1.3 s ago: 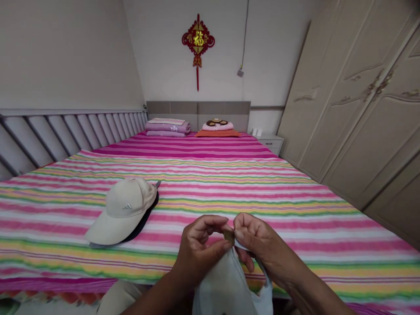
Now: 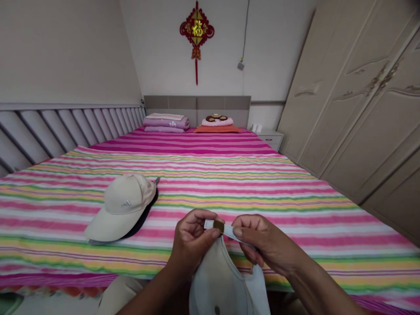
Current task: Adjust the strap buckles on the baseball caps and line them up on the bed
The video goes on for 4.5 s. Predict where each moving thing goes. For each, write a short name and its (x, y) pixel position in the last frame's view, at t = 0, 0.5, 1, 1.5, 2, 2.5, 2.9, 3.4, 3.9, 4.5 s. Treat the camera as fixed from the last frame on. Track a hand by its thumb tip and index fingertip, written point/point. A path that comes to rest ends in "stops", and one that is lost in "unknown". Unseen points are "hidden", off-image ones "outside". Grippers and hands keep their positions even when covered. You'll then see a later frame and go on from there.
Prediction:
light blue baseball cap: (224, 282) (223, 285) (223, 287) (224, 285) (224, 282) (231, 283) (231, 281) (232, 283) stops
left hand: (220, 229)/(214, 218) (222, 233)/(216, 222) (224, 237)/(218, 225) (222, 227)/(225, 236) (215, 227)/(215, 234) (223, 230)/(222, 236) (225, 233)/(225, 228) (231, 238)/(225, 229) (232, 238)/(227, 230) (231, 239)/(228, 232)
right hand: (232, 227)/(238, 241) (230, 228)/(235, 239) (229, 232)/(237, 240) (231, 230)/(239, 239) (244, 233)/(247, 249) (238, 229)/(240, 246) (235, 228)/(241, 240) (234, 228)/(239, 240) stops

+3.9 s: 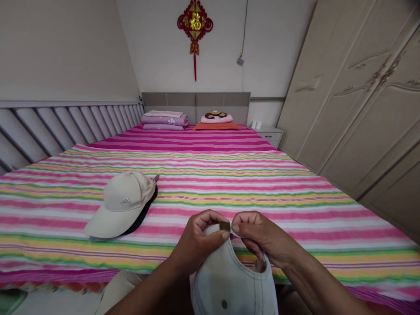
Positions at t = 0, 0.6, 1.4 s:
left hand: (230, 233)/(225, 225) (229, 234)/(226, 227) (221, 233)/(221, 236)

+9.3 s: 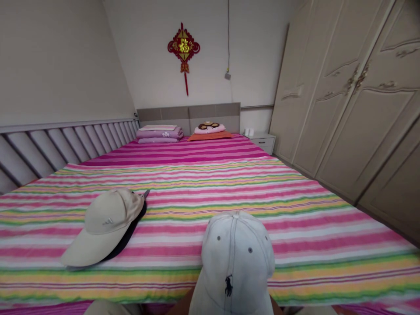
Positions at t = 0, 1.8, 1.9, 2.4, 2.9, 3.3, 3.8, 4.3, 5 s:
light blue baseball cap: hidden (255, 258) (254, 257) (253, 242) (266, 235) (287, 207) (288, 207) (290, 209) (282, 208)

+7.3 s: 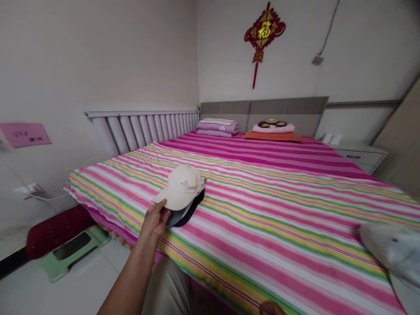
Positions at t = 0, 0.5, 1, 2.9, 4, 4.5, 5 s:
beige baseball cap: (181, 186) (219, 195) (258, 251) outside outside outside outside
left hand: (166, 200)/(164, 199) (207, 240)/(207, 219) unknown

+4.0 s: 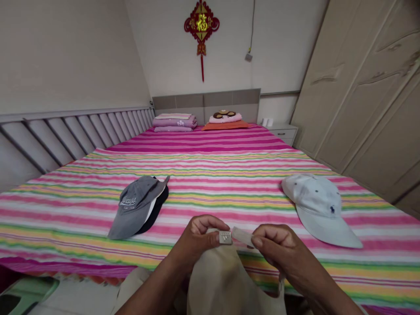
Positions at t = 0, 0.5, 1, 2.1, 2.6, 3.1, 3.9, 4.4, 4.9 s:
beige baseball cap: (228, 283) (228, 286) (229, 286) (233, 289) (235, 290) (239, 293) (236, 294) (242, 299) (241, 294)
left hand: (226, 236)/(225, 229) (226, 238)/(227, 231) (229, 249)/(233, 233) (236, 253)/(239, 230) (239, 251)/(241, 229) (243, 256)/(247, 232) (237, 249)/(240, 234) (242, 257)/(248, 241) (246, 261)/(251, 244)
right hand: (251, 236)/(258, 253) (246, 240)/(255, 255) (241, 239)/(252, 253) (242, 238)/(247, 247) (247, 236)/(254, 247) (245, 240)/(253, 250) (253, 238)/(255, 247) (248, 243)/(254, 250) (248, 251)/(256, 254)

